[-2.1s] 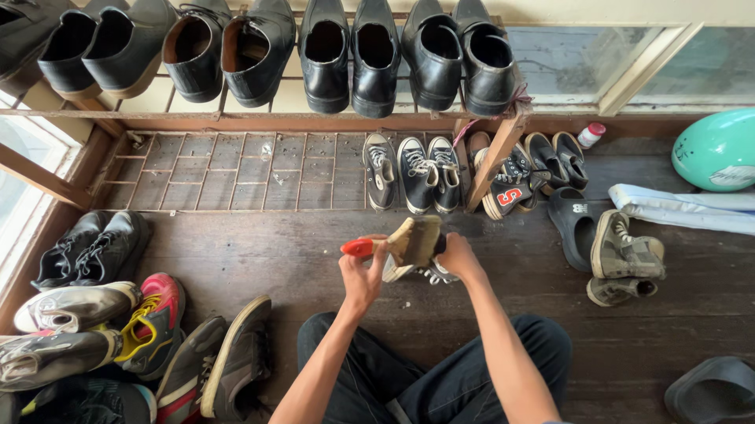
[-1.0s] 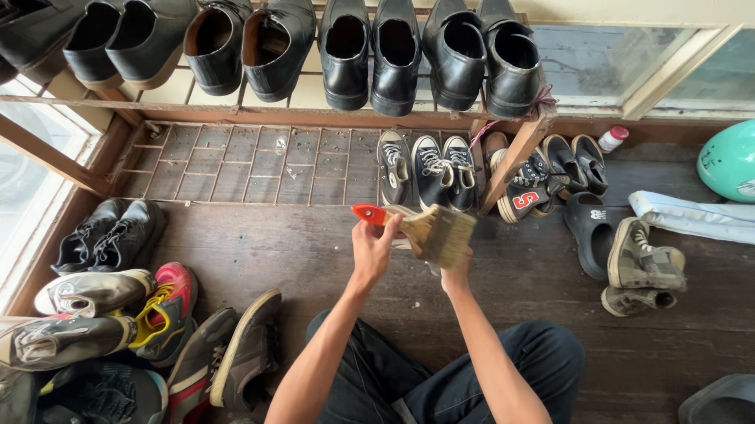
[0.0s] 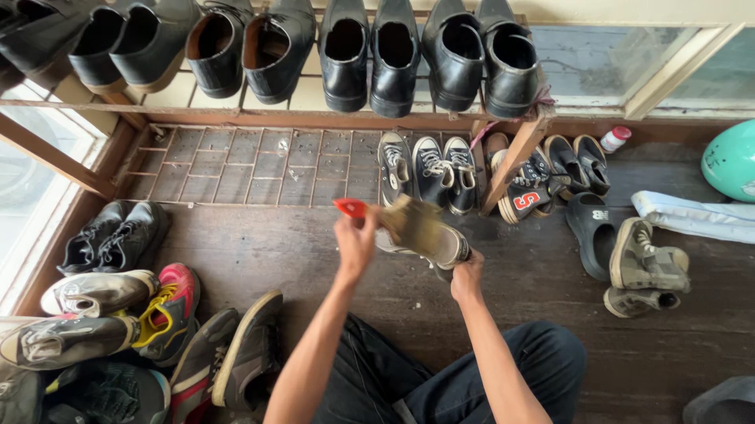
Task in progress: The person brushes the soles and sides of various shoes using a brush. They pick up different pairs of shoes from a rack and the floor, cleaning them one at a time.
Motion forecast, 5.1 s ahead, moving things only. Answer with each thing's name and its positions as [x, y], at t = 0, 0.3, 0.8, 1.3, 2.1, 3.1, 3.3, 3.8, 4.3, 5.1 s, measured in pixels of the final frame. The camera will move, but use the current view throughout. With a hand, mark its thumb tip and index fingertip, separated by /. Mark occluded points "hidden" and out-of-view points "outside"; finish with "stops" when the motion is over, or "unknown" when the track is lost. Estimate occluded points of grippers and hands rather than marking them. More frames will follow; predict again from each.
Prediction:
paintbrush with red-tipped handle: [392, 219] [398, 216] [369, 211] [417, 227] [440, 246] [422, 246] [374, 219] [448, 242] [349, 197] [348, 220]
dark gray high-top sneaker: [432, 240] [429, 239] [431, 235] [437, 242] [426, 228] [432, 223] [442, 225] [417, 228] [426, 237] [432, 233]
left hand: [375, 205]/[379, 207] [399, 217]/[396, 212] [355, 200]/[352, 204] [412, 228]/[415, 226] [426, 245]/[430, 235] [415, 250]/[420, 247] [363, 217]/[369, 219] [440, 242]/[440, 234] [350, 192]/[346, 194] [341, 211]/[340, 212]
right hand: [448, 254]/[448, 242] [450, 256]/[447, 238] [466, 251]/[466, 241] [456, 254]/[453, 240] [453, 248]/[457, 239] [460, 249]/[459, 234] [467, 248]/[468, 231] [450, 248]/[451, 238] [461, 250]/[460, 238] [465, 248]/[465, 234]

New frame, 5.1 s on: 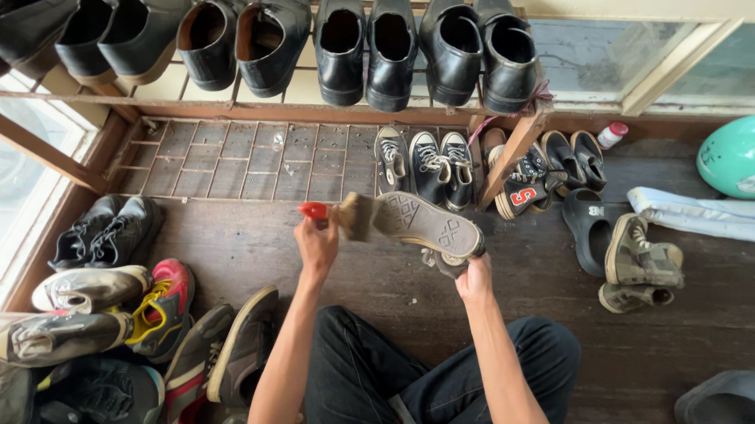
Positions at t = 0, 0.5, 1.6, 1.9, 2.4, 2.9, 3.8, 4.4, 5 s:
paintbrush with red-tipped handle: [344, 216] [426, 246] [357, 283] [345, 280] [319, 281] [323, 292] [330, 202] [343, 215] [342, 216]
dark gray high-top sneaker: [429, 228] [417, 222] [394, 249] [383, 253] [383, 213] [353, 208] [348, 153] [360, 160] [362, 166]
left hand: [337, 206]/[336, 207] [416, 248]/[416, 240] [346, 227]/[350, 236] [340, 218]/[341, 235] [370, 243]/[329, 214] [358, 255]/[350, 248] [349, 174]/[348, 173] [363, 183]/[360, 184] [357, 194]/[353, 188]
right hand: [463, 243]/[462, 229] [459, 239]/[453, 228] [424, 270]/[422, 252] [439, 270]/[424, 255] [414, 241]/[384, 251] [374, 239]/[348, 242] [377, 271]/[404, 231] stops

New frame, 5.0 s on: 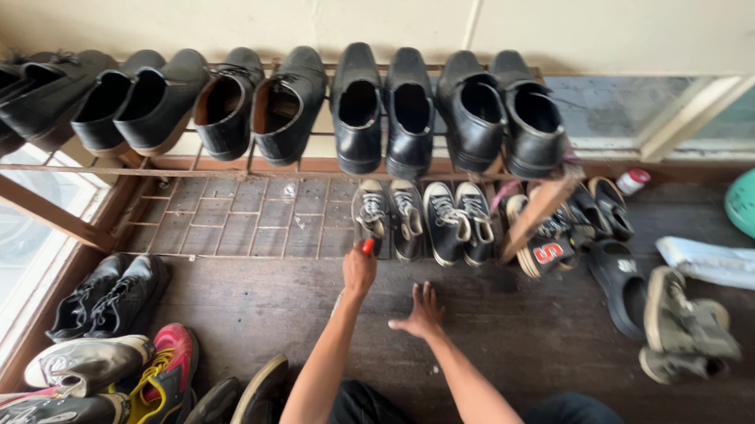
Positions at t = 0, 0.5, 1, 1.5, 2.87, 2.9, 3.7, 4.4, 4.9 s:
paintbrush with red-tipped handle: [355, 271] [395, 269] [444, 281] [247, 363] outside outside outside outside [121, 365]
olive high-top sneaker with white laces: [65, 411] [65, 411] [65, 411] [65, 411] [65, 411] [65, 411] [93, 399] [289, 280] [312, 296]
olive high-top sneaker with star patch: [88, 362] [88, 362] [88, 362] [88, 362] [88, 362] [88, 362] [88, 362] [88, 362] [103, 356]
left hand: [370, 247]/[365, 241] [407, 257]/[402, 258] [453, 276]/[453, 270] [256, 344]/[253, 334] outside [158, 420]/outside [172, 422]/outside [135, 408]/[82, 423] [127, 350]/[117, 353]
right hand: [393, 327]/[421, 283] [466, 262]/[481, 252] [531, 268]/[545, 261] [404, 276]/[408, 263] [174, 380]/[175, 348] [170, 383]/[170, 349] [156, 374]/[163, 352] [311, 303]/[323, 292] [334, 321]/[350, 303]

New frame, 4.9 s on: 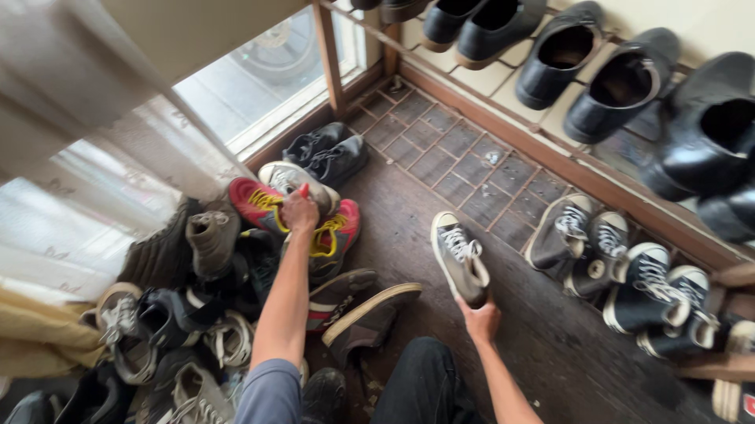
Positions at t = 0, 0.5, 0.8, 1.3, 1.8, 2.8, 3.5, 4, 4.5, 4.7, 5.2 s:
paintbrush with red-tipped handle: [301, 203] [373, 191] [434, 263] [511, 385] [557, 368] [585, 378] [566, 365] [572, 315] [519, 313] [509, 315] [515, 303]
olive high-top sneaker with white laces: [461, 259] [468, 273] stops
olive high-top sneaker with star patch: [300, 188] [387, 190] [496, 255] [587, 362] [623, 372] [629, 371] [605, 367] [622, 380] [599, 365] [603, 367] [576, 356]
left hand: [311, 195]/[303, 192] [386, 183]/[384, 178] [490, 254]/[499, 241] [570, 423]/[588, 414] [603, 374]/[594, 355] [569, 382]/[576, 374] [559, 369]/[567, 357] [566, 328]/[567, 312] [549, 306]/[548, 312] [555, 294]/[534, 298] [565, 287]/[533, 289]
right hand: [459, 292]/[480, 288] [464, 277]/[500, 251] [545, 282]/[494, 268] [603, 378]/[557, 363] [618, 395]/[571, 366] [618, 389]/[579, 370] [621, 395]/[561, 366] [636, 401]/[569, 371] [619, 397]/[568, 368] [635, 402]/[565, 373] outside/[595, 378]

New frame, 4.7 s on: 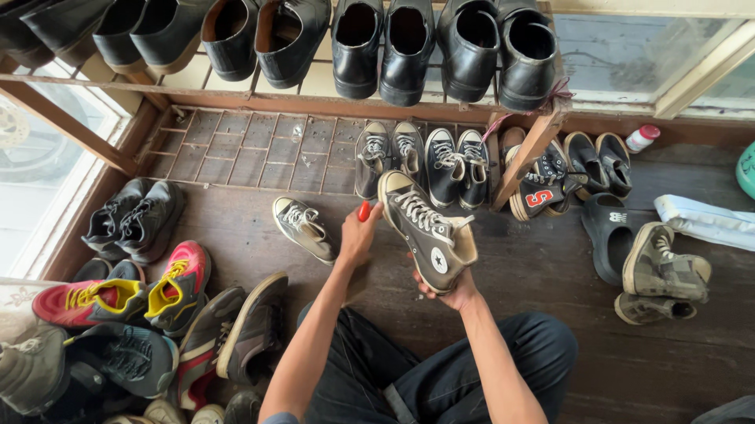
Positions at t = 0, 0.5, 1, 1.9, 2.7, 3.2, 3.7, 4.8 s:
paintbrush with red-tipped handle: [360, 241] [361, 230] [356, 227] [386, 197] [377, 184] [408, 258] [371, 180] [384, 173]
olive high-top sneaker with star patch: [427, 232] [415, 238] [409, 233] [425, 229] [426, 231] [444, 222] [433, 229] [434, 230]
left hand: [378, 204]/[371, 217] [382, 195]/[369, 211] [374, 194]/[362, 207] [385, 208]/[382, 193] [384, 186]/[379, 178] [412, 257]/[415, 251] [375, 173]/[372, 176] [386, 182]/[382, 174]
right hand: [460, 240]/[412, 254] [471, 258]/[446, 244] [402, 275]/[412, 253] [423, 250]/[415, 245] [425, 256]/[418, 250] [439, 251]/[435, 246] [431, 262]/[427, 254] [435, 260]/[426, 252]

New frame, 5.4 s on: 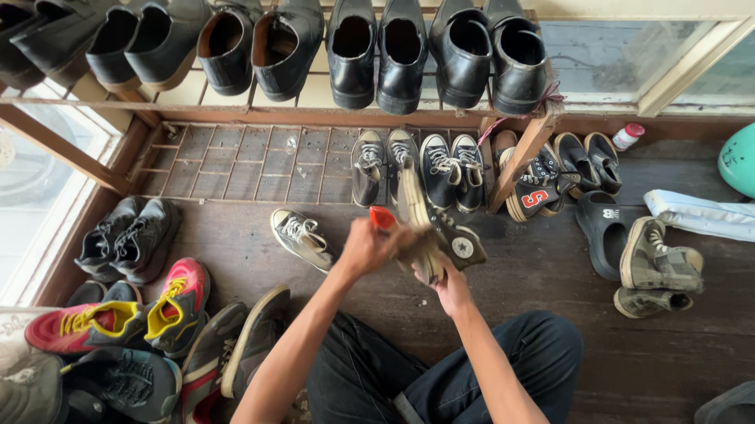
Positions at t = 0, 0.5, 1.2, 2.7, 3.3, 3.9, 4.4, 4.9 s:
paintbrush with red-tipped handle: [403, 238] [408, 218] [391, 180] [386, 220] [426, 274] [362, 190] [418, 255] [373, 195]
olive high-top sneaker with star patch: [436, 230] [436, 237] [431, 236] [425, 221] [422, 217] [413, 239] [416, 222] [422, 237]
left hand: [401, 231]/[400, 227] [404, 237]/[408, 221] [391, 194]/[390, 178] [375, 211]/[381, 209] [415, 279]/[421, 265] [356, 189]/[356, 187] [408, 242]/[410, 245] [375, 201]/[378, 196]
right hand: [445, 252]/[432, 250] [435, 259]/[423, 255] [431, 259]/[421, 252] [465, 243]/[437, 241] [458, 241]/[430, 235] [455, 256]/[426, 256] [457, 250]/[440, 249] [453, 259]/[429, 255]

